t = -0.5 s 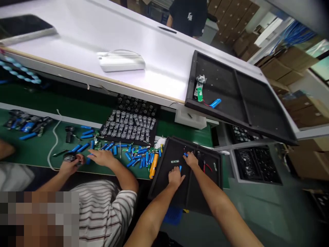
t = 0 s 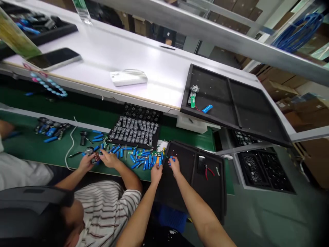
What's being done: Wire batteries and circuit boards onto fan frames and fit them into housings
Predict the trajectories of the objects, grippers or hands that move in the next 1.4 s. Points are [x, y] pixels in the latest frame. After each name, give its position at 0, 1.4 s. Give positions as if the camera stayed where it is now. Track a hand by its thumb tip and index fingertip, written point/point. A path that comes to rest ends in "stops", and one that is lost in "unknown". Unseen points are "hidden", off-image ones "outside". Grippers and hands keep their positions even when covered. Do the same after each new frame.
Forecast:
black tray with red pliers: [193, 178] [195, 184]
left hand: [133, 158]/[131, 155] [163, 188]/[160, 186]
right hand: [169, 157]/[170, 157] [216, 172]/[218, 171]

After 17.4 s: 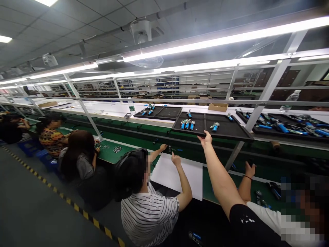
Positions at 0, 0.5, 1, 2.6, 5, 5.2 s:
right hand: [206, 130]/[204, 130] [206, 130]/[204, 130] [205, 130]/[204, 131] [258, 144]/[256, 144] unknown

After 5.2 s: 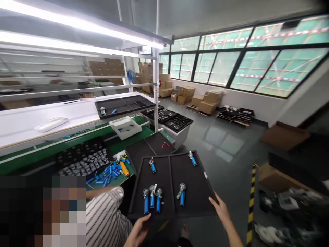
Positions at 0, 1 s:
black tray with fan assemblies: [171, 185] [148, 155]
left hand: [151, 214]/[152, 213] [140, 174]/[140, 174]
right hand: [210, 196]/[209, 192] [165, 144]/[166, 143]

